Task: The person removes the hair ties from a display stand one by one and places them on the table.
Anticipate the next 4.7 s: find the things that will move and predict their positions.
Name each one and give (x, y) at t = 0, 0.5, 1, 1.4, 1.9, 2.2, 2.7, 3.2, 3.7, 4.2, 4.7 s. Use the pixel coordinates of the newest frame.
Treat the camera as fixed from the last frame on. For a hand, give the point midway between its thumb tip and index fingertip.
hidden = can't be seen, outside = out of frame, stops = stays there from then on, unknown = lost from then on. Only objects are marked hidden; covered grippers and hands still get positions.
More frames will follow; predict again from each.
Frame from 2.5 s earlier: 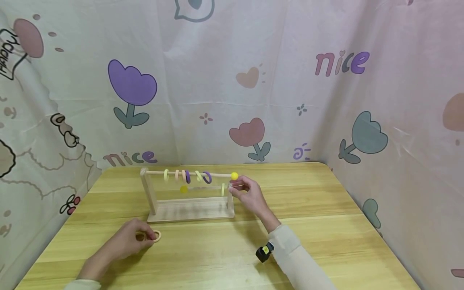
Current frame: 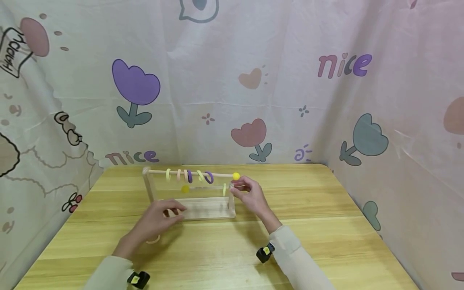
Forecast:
left hand: (178, 216) (197, 206) (205, 205) (211, 202) (219, 199) (220, 198) (223, 199) (222, 199) (219, 199) (215, 196) (211, 195)

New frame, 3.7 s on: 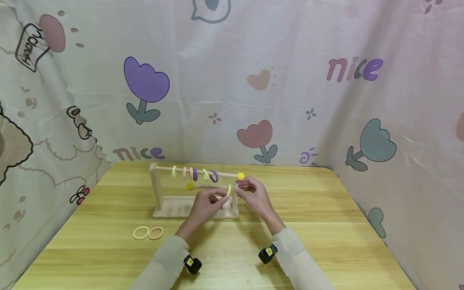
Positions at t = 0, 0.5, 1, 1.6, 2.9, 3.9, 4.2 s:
yellow hair tie: (229, 190) (226, 189) (223, 189) (214, 188) (195, 187) (191, 187) (191, 187)
left hand: (223, 198) (219, 195) (216, 193) (209, 193) (189, 191) (184, 192) (183, 192)

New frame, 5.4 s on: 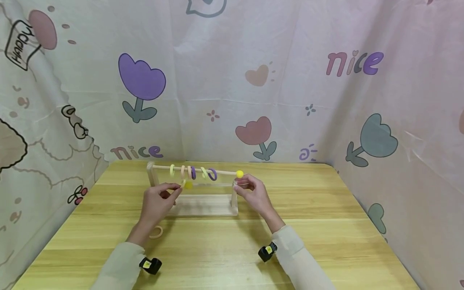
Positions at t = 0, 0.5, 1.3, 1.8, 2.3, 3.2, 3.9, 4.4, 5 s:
yellow hair tie: (183, 184) (180, 189) (179, 198) (177, 209) (175, 217) (173, 228) (171, 231) stops
left hand: (175, 190) (172, 196) (171, 206) (169, 217) (167, 225) (165, 236) (163, 240) (162, 235) (138, 183)

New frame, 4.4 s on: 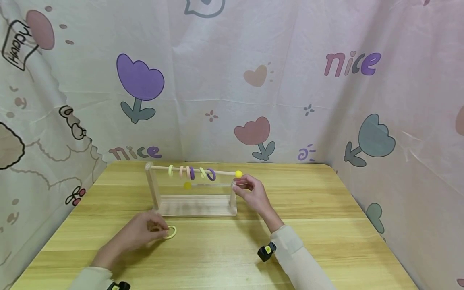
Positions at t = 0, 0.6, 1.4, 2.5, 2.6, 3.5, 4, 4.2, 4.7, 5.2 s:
left hand: (161, 235) (137, 183) (143, 166) stops
right hand: (229, 186) (228, 186) (228, 187) (228, 186) (229, 185) (230, 175) (213, 180) (210, 180) stops

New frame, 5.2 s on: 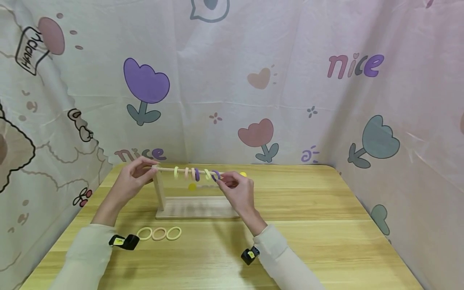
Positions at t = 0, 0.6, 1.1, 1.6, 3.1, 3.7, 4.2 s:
purple hair tie: (217, 176) (217, 176) (220, 176) (226, 176) (243, 177) (245, 177) (247, 176)
yellow hair tie: (208, 175) (208, 175) (210, 174) (215, 175) (232, 176) stops
right hand: (213, 180) (213, 179) (217, 178) (223, 179) (244, 179) (247, 178) (248, 176)

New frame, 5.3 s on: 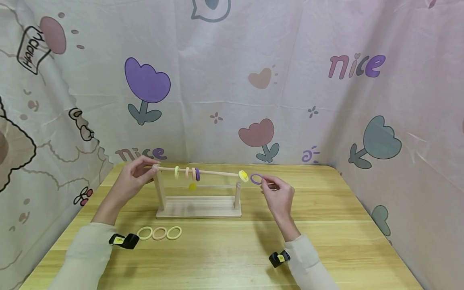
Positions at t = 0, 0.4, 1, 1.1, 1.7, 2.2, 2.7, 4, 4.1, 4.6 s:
purple hair tie: (257, 179) (259, 179) (254, 179) (252, 179) (247, 185) (245, 188) (247, 193) (239, 201) (237, 202) (227, 207)
right hand: (258, 180) (261, 180) (255, 180) (252, 180) (246, 186) (244, 191) (246, 194) (240, 201) (238, 202) (227, 207)

